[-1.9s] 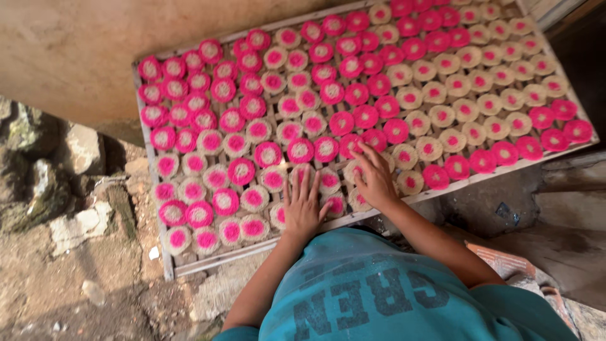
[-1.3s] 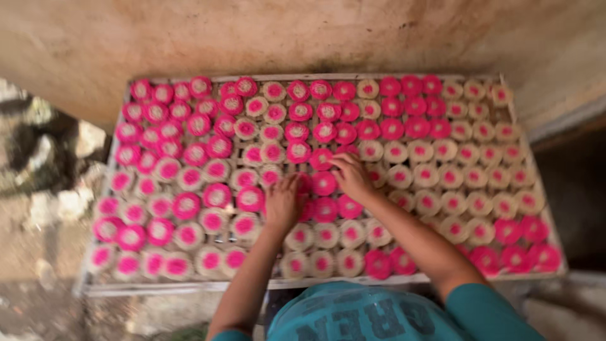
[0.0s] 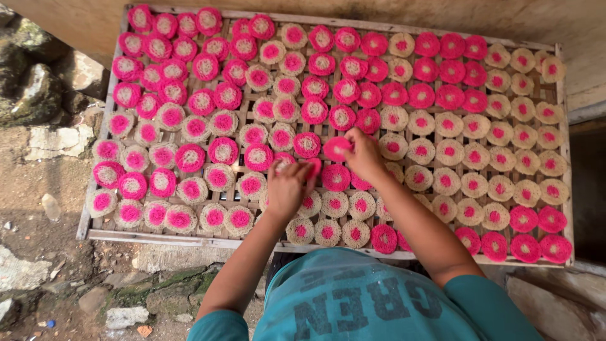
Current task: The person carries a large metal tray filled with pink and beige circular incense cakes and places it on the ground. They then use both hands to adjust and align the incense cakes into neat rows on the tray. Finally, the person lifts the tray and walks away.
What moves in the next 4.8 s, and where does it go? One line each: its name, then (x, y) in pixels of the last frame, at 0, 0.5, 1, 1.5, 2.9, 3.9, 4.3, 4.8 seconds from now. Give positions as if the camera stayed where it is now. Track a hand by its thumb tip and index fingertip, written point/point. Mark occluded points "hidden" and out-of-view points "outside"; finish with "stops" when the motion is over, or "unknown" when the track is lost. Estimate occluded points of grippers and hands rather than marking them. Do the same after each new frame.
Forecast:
beige cake with pink centre: (400, 70) (400, 70) (400, 70) (400, 70) (400, 70) (406, 68) (408, 57) (409, 55)
pink cake with beige centre: (374, 45) (374, 45) (374, 45) (374, 45) (374, 45) (381, 40) (382, 35) (382, 32)
left hand: (313, 175)/(311, 163) (314, 195)/(310, 177) (319, 214)/(316, 190) (311, 199)/(306, 183) (365, 138)/(351, 100) (378, 46)/(383, 33) (378, 25)/(379, 15) (384, 75)/(385, 60)
right hand: (339, 150)/(347, 142) (339, 182)/(348, 164) (338, 209)/(343, 184) (338, 222)/(339, 212) (390, 138)/(397, 115) (405, 66)/(415, 54) (413, 64)/(418, 59) (399, 96)/(412, 82)

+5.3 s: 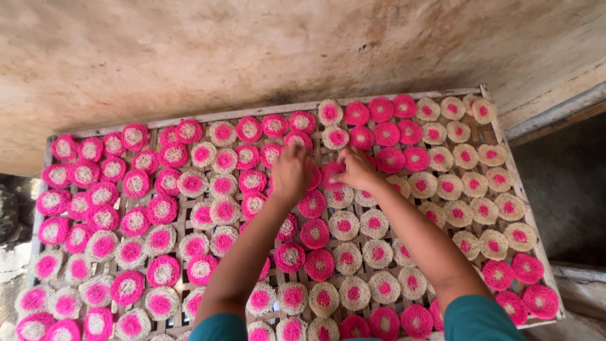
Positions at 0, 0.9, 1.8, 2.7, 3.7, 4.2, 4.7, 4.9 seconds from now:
left hand: (308, 161)/(307, 148) (298, 163)/(296, 153) (303, 177)/(301, 172) (299, 217)/(298, 206) (323, 304)/(321, 273) (309, 270)/(309, 265) outside/(328, 312) (319, 322)/(318, 310)
right hand: (330, 181)/(341, 163) (338, 158)/(338, 147) (342, 187)/(342, 185) (343, 219)/(345, 211) (344, 293)/(343, 277) (350, 287)/(353, 269) outside/(354, 327) (355, 336)/(360, 326)

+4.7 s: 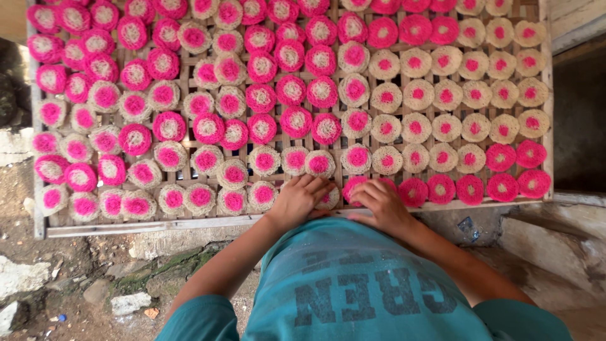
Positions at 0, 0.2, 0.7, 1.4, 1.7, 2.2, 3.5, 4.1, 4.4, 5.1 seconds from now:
pink cake with beige centre: (415, 29) (415, 29) (415, 29) (415, 29) (415, 29) (415, 29) (415, 29) (416, 30) (420, 13) (423, 14)
left hand: (329, 213)/(333, 185) (323, 192)/(323, 183) (357, 172)/(354, 136) (409, 44)/(399, 8) outside outside outside (400, 31)/(391, 2) (401, 23)/(389, 12) (402, 65)/(399, 44)
right hand: (352, 214)/(357, 201) (357, 207)/(362, 198) (426, 158)/(429, 155) (483, 46)/(482, 41) outside outside outside (422, 30)/(434, 20) (421, 27)/(428, 18) (427, 37)/(427, 33)

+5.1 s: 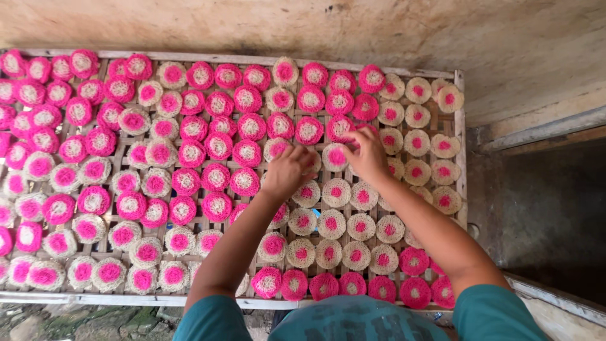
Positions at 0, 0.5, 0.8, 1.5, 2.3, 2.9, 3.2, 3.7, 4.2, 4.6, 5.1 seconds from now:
left hand: (316, 174)/(313, 154) (304, 142)/(303, 138) (309, 198)/(312, 176) (299, 181)/(298, 170) (305, 233)/(302, 212) (297, 221)/(292, 211) (295, 307)/(293, 282) (285, 290)/(285, 282) (318, 277)/(300, 242) (348, 171)/(342, 137) (376, 96)/(378, 68)
right hand: (341, 150)/(342, 145) (336, 195)/(333, 187) (335, 180)/(332, 177) (333, 213)/(329, 207) (330, 253)/(328, 240) (324, 280)/(322, 276) (313, 273)/(311, 262) (304, 245)/(297, 238) (338, 167)/(351, 135) (382, 110)/(394, 93) (388, 86)/(396, 77)

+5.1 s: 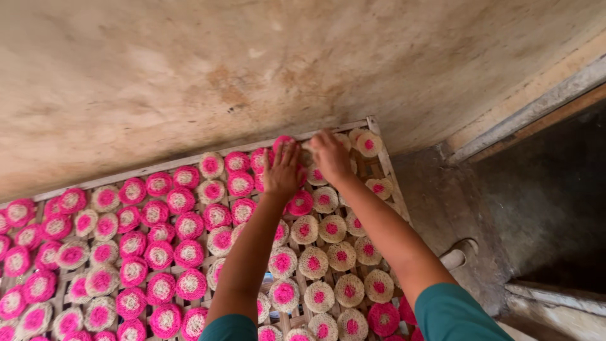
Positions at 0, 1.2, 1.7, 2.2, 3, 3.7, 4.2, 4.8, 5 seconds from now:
beige cake with pink centre: (368, 144) (369, 127) (368, 140) stops
left hand: (305, 167)/(298, 141) (326, 146)/(325, 132) (318, 171)/(322, 165) (331, 194)/(329, 175) (315, 205)/(313, 186) (299, 194)/(295, 188) (323, 228)/(319, 219) (343, 244)/(338, 216) (346, 248)/(338, 217)
right hand: (314, 153)/(317, 145) (371, 127)/(373, 125) (364, 177)/(363, 161) (360, 159)/(362, 156) (329, 177)/(322, 168) (312, 163)/(311, 161) (343, 228)/(346, 222) (363, 222)/(363, 211) (371, 213)/(371, 209)

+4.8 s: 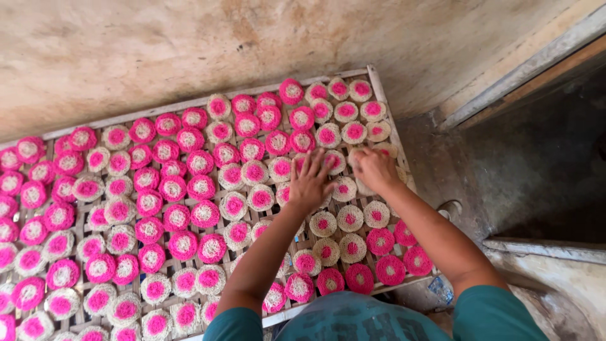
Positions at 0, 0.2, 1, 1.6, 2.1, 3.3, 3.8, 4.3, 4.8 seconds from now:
left hand: (336, 181)/(331, 155) (339, 184)/(332, 156) (346, 187)/(354, 179) (388, 189)/(387, 166) (366, 176)/(364, 174) (338, 230)/(331, 213) (344, 234)/(331, 213) (323, 215)/(321, 208) (362, 259)/(359, 231)
right hand: (356, 163)/(356, 153) (364, 155)/(364, 152) (391, 152)/(393, 152) (402, 126)/(403, 119) (410, 174)/(405, 167) (359, 228)/(358, 215) (377, 221)/(381, 205) (396, 206)/(401, 194) (405, 199)/(406, 195)

